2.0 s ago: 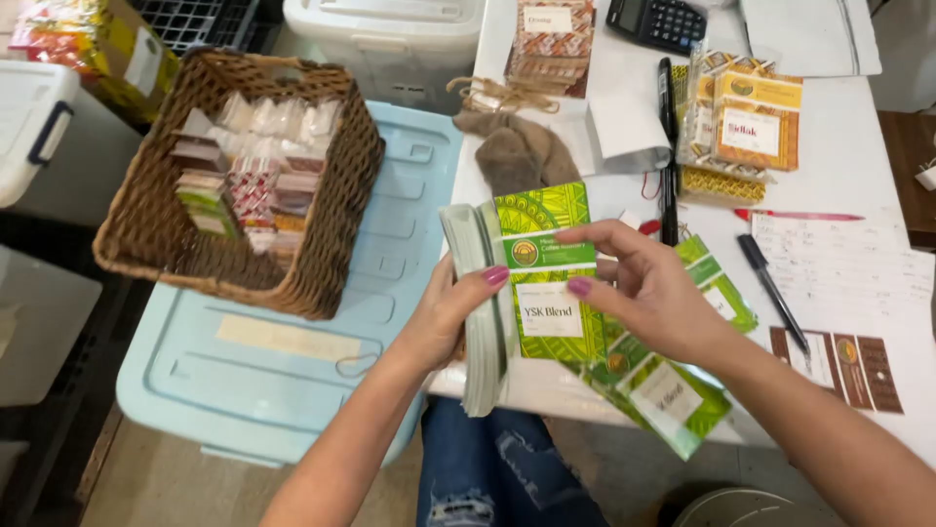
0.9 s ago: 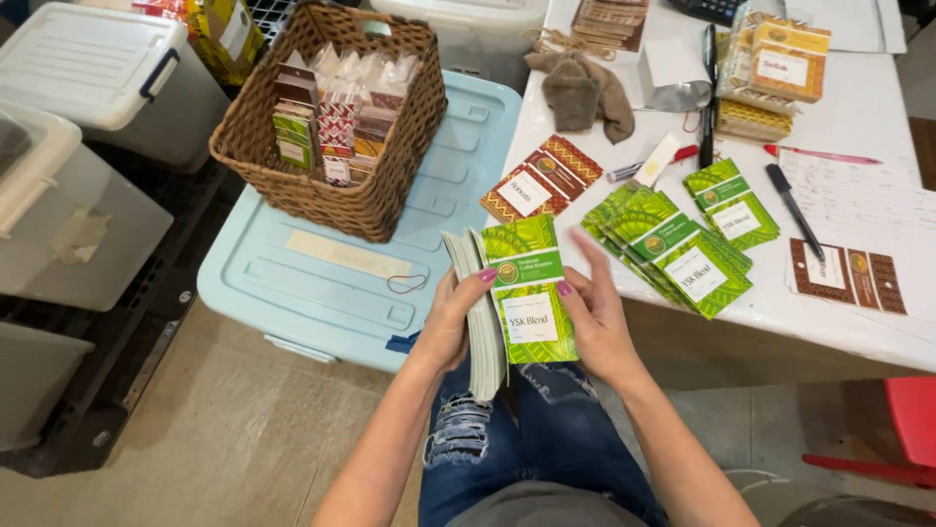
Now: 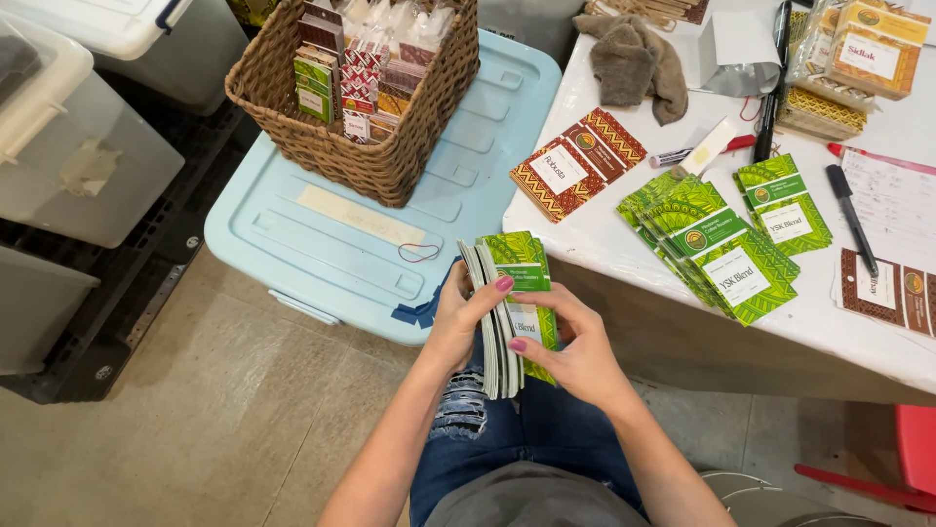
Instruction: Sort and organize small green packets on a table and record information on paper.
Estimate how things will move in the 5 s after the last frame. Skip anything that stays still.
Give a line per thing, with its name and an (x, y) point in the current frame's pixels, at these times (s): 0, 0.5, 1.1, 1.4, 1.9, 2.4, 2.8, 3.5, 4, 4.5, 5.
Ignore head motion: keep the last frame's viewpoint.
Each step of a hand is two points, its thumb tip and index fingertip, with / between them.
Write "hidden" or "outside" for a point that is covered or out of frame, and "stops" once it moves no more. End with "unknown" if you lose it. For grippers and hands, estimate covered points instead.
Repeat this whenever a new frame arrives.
stack of green YSK Blend packets: (510, 310) (515, 309) (508, 310) (507, 308) (506, 312) (510, 315) (515, 311) (515, 312) (508, 313) (507, 311) (597, 237)
left hand: (515, 279)/(500, 259) (507, 276)/(502, 253) (512, 275)/(486, 253) (497, 271)/(495, 247) (477, 281)/(491, 263) (523, 277)/(492, 263) (495, 278)/(493, 254) (493, 282)/(489, 270) (520, 270)/(477, 274) (522, 307)/(498, 272) (612, 243)/(587, 210)
right hand: (507, 342)/(512, 298) (558, 314)/(544, 284) (535, 330)/(530, 287) (555, 310)/(538, 287) (557, 313)/(542, 296) (512, 336)/(520, 285) (548, 312)/(548, 270) (531, 326)/(537, 274) (522, 334)/(524, 277) (537, 326)/(540, 273) (618, 256)/(669, 192)

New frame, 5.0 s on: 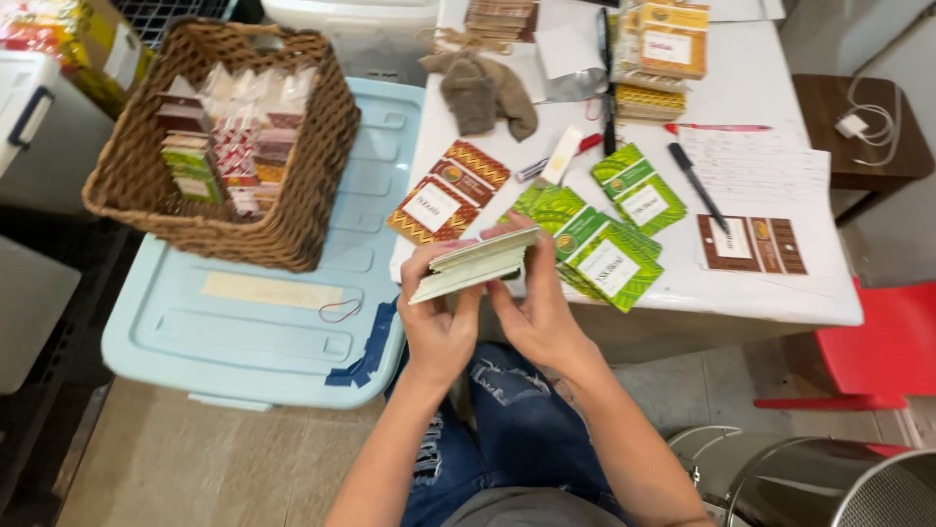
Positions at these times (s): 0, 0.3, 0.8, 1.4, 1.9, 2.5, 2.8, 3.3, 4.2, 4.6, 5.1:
stack of green YSK Blend packets: (474, 265) (466, 247) (429, 200) (452, 199) (450, 204) (458, 213) stops
stack of small green packets: (638, 190) (638, 190) (640, 181) (695, 151) (611, 243) (472, 320) (429, 343) (399, 349) (396, 352) (391, 362) (391, 362)
left hand: (478, 271)/(442, 249) (482, 265)/(451, 238) (462, 221)/(428, 205) (475, 214)/(419, 187) (473, 227)/(433, 198) (449, 336)/(458, 334) (410, 359)/(417, 359) (364, 368)/(371, 380) (355, 377)/(366, 388) stops
right hand: (493, 279)/(516, 212) (490, 286)/(502, 218) (622, 210)/(671, 141) (678, 158)/(723, 121) (618, 239)/(628, 217) (483, 303)/(471, 282) (433, 328)/(419, 311) (411, 343)/(412, 326) (407, 349)/(409, 328) (407, 357)/(396, 338) (409, 360)/(394, 344)

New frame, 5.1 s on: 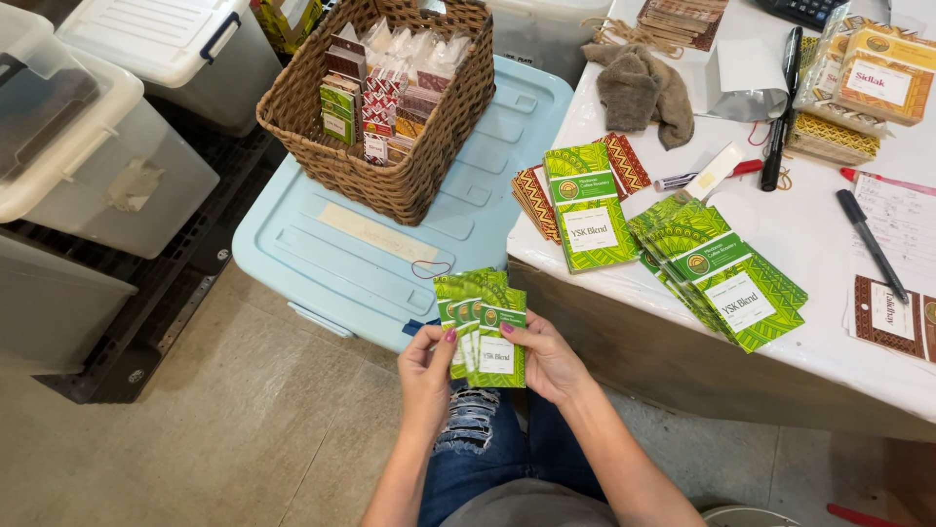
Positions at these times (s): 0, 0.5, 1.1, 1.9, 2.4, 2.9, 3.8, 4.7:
stack of small green packets: (483, 328) (486, 320) (485, 328) (485, 327) (516, 315) (743, 424) (926, 439) (927, 435)
black pen: (872, 244) (872, 244) (872, 244) (872, 244) (872, 244) outside outside outside
left hand: (454, 334)/(454, 345) (440, 331)/(443, 346) (447, 356)/(459, 328) (474, 358)/(468, 334) (525, 346)/(515, 330) (715, 414)/(715, 417) (858, 419)/(871, 411) (849, 410)/(864, 404)
right hand: (500, 331)/(488, 312) (504, 322)/(502, 310) (502, 330)/(492, 313) (503, 332)/(498, 314) (743, 282)/(751, 265) outside outside outside

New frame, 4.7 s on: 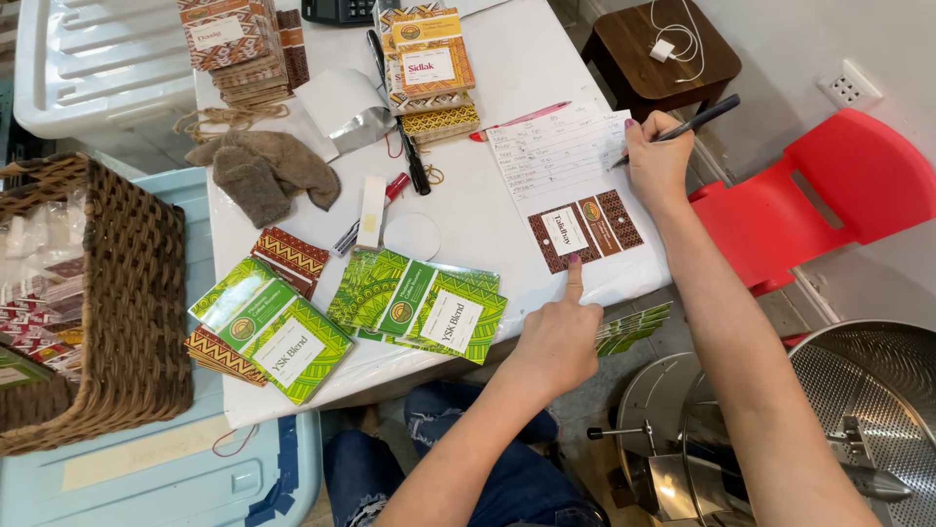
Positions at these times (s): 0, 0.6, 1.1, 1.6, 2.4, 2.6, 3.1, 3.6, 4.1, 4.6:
stack of small green packets: (632, 328) (628, 327) (625, 328) (623, 327) (558, 404) (350, 394) (188, 446) outside outside outside
black pen: (676, 132) (670, 130) (665, 128) (671, 123) (528, 165) (524, 169) (514, 181) (514, 181) hidden hidden
left hand: (579, 348)/(590, 329) (574, 347)/(582, 330) (572, 347)/(581, 328) (576, 352)/(580, 343) (522, 426)/(521, 421) (362, 419)/(358, 417) (253, 423)/(259, 440) (34, 349)/(10, 360) outside (12, 378)/(21, 378)
right hand: (632, 118)/(640, 145) (624, 119)/(634, 144) (620, 118)/(630, 145) (625, 116)/(631, 140) (529, 178)/(561, 170) (489, 162)/(480, 167) (172, 452)/(81, 420) outside outside outside

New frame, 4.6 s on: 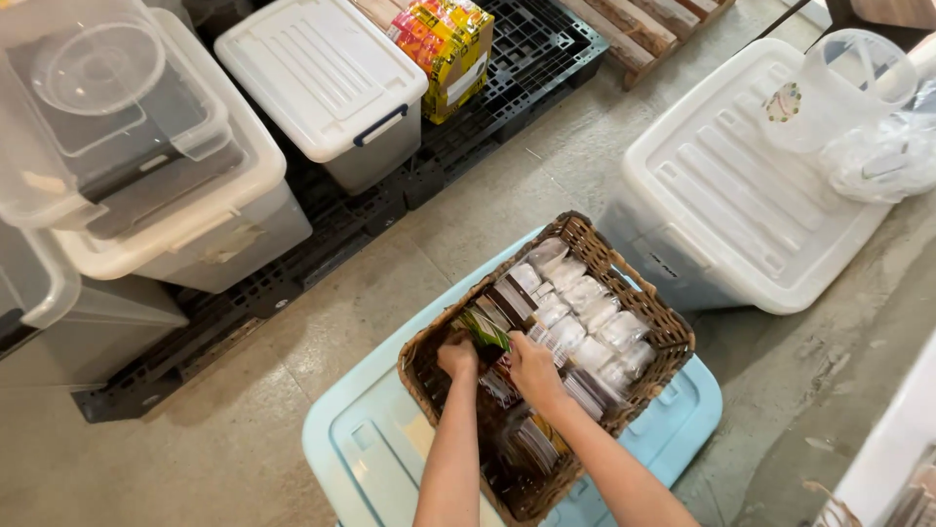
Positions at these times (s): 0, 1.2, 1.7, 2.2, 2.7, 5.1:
stack of small green packets: (480, 331) (486, 336) (485, 333) (472, 326) (479, 327) (467, 317)
left hand: (465, 331)/(464, 331) (467, 305)/(459, 323) (465, 308)/(455, 329) (469, 317)/(470, 322) (468, 319)/(471, 319) outside
right hand: (514, 347)/(506, 341) (514, 354)/(502, 343) (509, 348)/(504, 340) (494, 338)/(486, 321) (491, 334)/(488, 330) unknown

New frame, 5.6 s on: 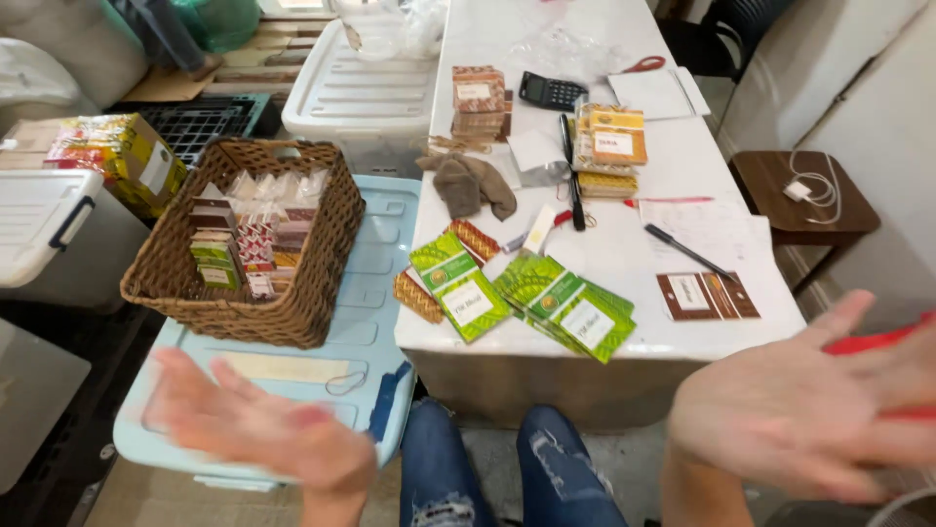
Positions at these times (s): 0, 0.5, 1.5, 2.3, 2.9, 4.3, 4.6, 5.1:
pile of large green packets: (566, 305) (566, 305) (555, 333) (593, 342) (610, 274) (613, 281) (617, 336) (444, 415)
left hand: (366, 397)/(202, 408) (511, 377)/(513, 357) (565, 355)/(541, 354) (605, 365)/(586, 340) (628, 307)/(586, 232) (620, 314)/(576, 263) (615, 365)/(583, 287) (450, 427)/(458, 397)
right hand: (862, 473)/(916, 369) (656, 325)/(653, 313) (586, 338)/(592, 307) (633, 260)/(604, 259) (658, 262)/(639, 220) (602, 283)/(603, 270) (610, 335)/(597, 307) (453, 175)/(469, 147)

